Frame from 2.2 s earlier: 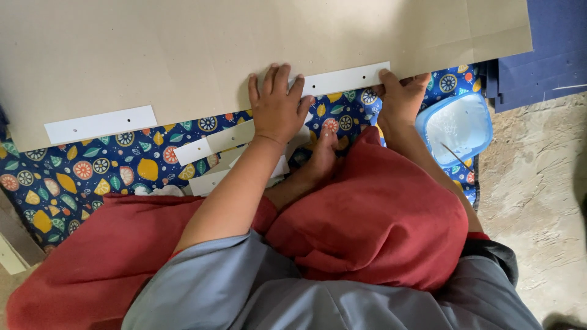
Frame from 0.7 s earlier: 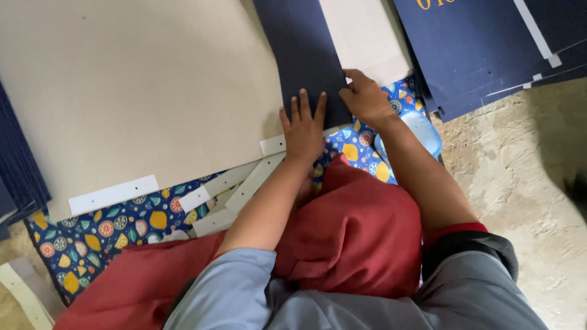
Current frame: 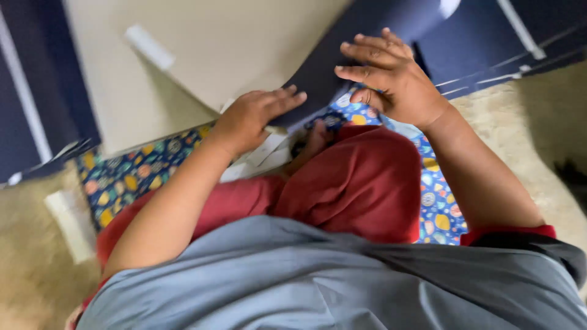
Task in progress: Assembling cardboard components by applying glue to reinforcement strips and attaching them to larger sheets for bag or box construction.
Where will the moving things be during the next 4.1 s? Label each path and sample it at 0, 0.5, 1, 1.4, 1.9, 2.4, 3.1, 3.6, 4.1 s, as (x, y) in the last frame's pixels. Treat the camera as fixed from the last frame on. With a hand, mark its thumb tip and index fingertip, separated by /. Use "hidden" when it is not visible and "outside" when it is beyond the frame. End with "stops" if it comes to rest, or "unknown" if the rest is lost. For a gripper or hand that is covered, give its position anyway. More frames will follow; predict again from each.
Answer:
navy POLO paper bag sheet with beige inside: (266, 55) (266, 81) (246, 105) (255, 103) (270, 96) (262, 103) (256, 100) (276, 115) (320, 102)
left hand: (265, 123)/(301, 93) (207, 173)/(194, 125) (197, 188)/(180, 179) (174, 183)/(172, 190) (199, 179)/(198, 169) (175, 180)/(178, 180) (243, 176)/(238, 173) (125, 162)/(114, 142) (162, 95)/(154, 79)
right hand: (349, 101)/(340, 71) (270, 134)/(261, 115) (243, 156)/(234, 145) (239, 166)/(235, 153) (220, 178)/(228, 157) (343, 120)/(345, 109) (275, 169)/(270, 160) (370, 105)/(373, 125) (429, 128)/(450, 184)

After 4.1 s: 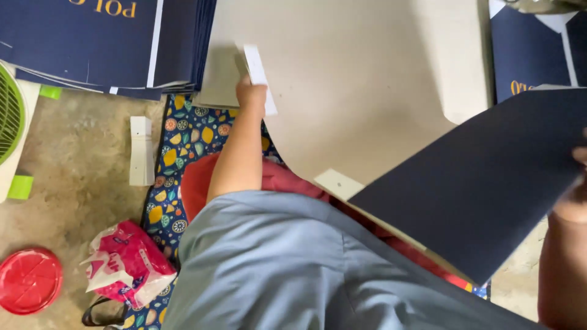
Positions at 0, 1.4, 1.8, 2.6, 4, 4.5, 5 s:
navy POLO paper bag sheet with beige inside: (404, 133) hidden (417, 79) (369, 109) (355, 102) stops
left hand: (261, 90)/(259, 76) (209, 44)/(152, 24) (234, 37)/(231, 30) (358, 154)/(386, 88) (357, 132)/(376, 119) (365, 130)/(383, 122) (385, 133)/(378, 129)

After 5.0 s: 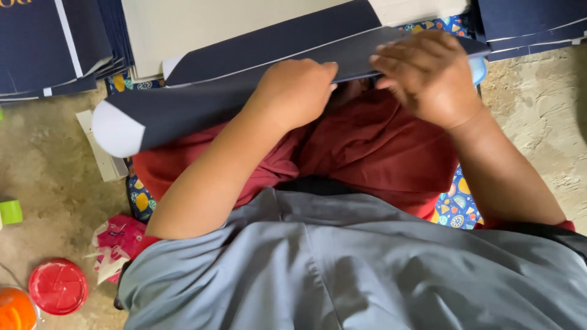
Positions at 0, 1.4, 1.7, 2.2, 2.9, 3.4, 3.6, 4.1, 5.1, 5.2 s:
navy POLO paper bag sheet with beige inside: (275, 60) (255, 89) (255, 90) (282, 76) (240, 83) (169, 84) (141, 121) (138, 218) (41, 123) (9, 94)
left hand: (329, 88)/(320, 84) (293, 96)/(290, 94) (250, 113)/(248, 106) (105, 124)/(92, 113) (188, 108)/(192, 107) (255, 95)/(209, 78) (258, 118)/(236, 98) (190, 260)/(160, 210) outside outside
right hand: (375, 79)/(376, 59) (311, 89)/(315, 94) (315, 87)/(316, 90) (326, 73)/(332, 79) (393, 42)/(412, 46) (438, 64)/(425, 72) (346, 155)/(328, 158) (287, 37)/(305, 44) (186, 14)/outside (155, 24)/outside

